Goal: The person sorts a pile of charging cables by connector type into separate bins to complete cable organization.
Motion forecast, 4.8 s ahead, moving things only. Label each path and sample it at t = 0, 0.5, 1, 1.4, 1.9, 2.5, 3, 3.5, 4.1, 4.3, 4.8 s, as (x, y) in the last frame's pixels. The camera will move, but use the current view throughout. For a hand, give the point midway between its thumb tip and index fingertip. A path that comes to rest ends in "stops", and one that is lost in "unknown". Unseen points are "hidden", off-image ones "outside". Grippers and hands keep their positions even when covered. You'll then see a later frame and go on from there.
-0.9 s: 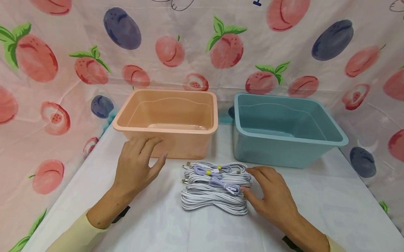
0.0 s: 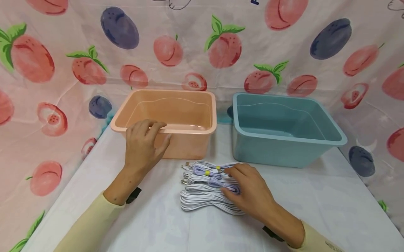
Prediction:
small lavender coiled cable: (223, 185) (223, 184) (223, 184) (224, 182) (225, 177) (227, 169) (226, 161) (224, 149) (219, 141) (217, 137) (213, 130)
right hand: (224, 180) (223, 186) (224, 185) (226, 182) (228, 177) (227, 170) (225, 161) (223, 150) (219, 142) (217, 139) (212, 131)

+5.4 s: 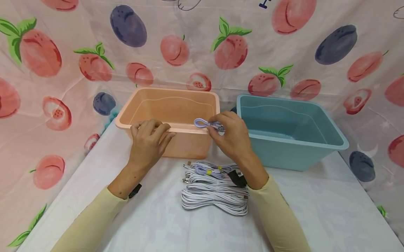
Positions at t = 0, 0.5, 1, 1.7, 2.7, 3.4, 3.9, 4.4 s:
right hand: (210, 125) (205, 125) (206, 122) (210, 127) (206, 159) (210, 170) (210, 173) (213, 173)

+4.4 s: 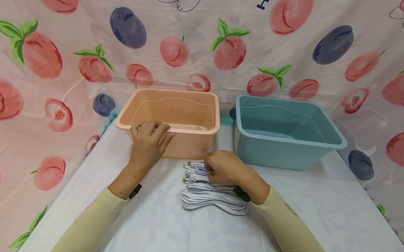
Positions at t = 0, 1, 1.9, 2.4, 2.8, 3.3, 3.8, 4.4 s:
lavender coiled cable with yellow tie: (207, 170) (206, 169) (204, 160) (203, 149) (204, 142) (203, 133) (204, 128) (209, 126)
right hand: (213, 173) (210, 169) (207, 158) (205, 148) (205, 143) (206, 133) (206, 128) (207, 124)

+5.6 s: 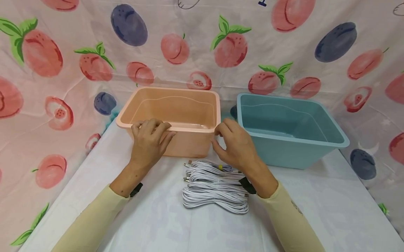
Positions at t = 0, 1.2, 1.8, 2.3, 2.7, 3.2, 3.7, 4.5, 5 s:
lavender coiled cable with yellow tie: (221, 167) (221, 167) (220, 165) (220, 165) (220, 165) (220, 165) (220, 165) (221, 162) (223, 158)
right hand: (216, 137) (216, 157) (217, 163) (220, 165) (223, 167) (221, 166) (223, 166) (225, 164) (226, 158)

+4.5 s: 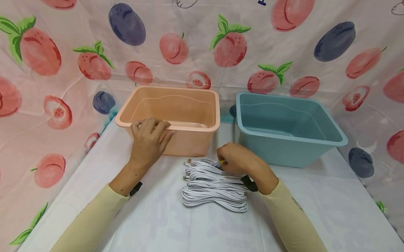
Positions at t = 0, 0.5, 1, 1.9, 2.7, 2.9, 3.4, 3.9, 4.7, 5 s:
lavender coiled cable with yellow tie: (222, 162) (223, 158) (222, 152) (221, 143) (216, 129) (215, 126) (212, 122) stops
right hand: (225, 163) (226, 158) (223, 154) (221, 146) (216, 131) (216, 128) (214, 124) stops

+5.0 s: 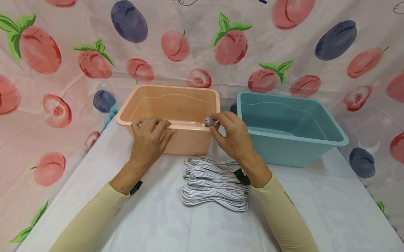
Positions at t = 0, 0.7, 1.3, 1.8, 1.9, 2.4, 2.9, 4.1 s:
left hand: (174, 128) (173, 128) (175, 127) (176, 127) (178, 127) (196, 125) (213, 124) (245, 127)
right hand: (211, 122) (217, 126) (218, 130) (216, 136) (215, 137) (214, 148) (214, 160) (221, 193)

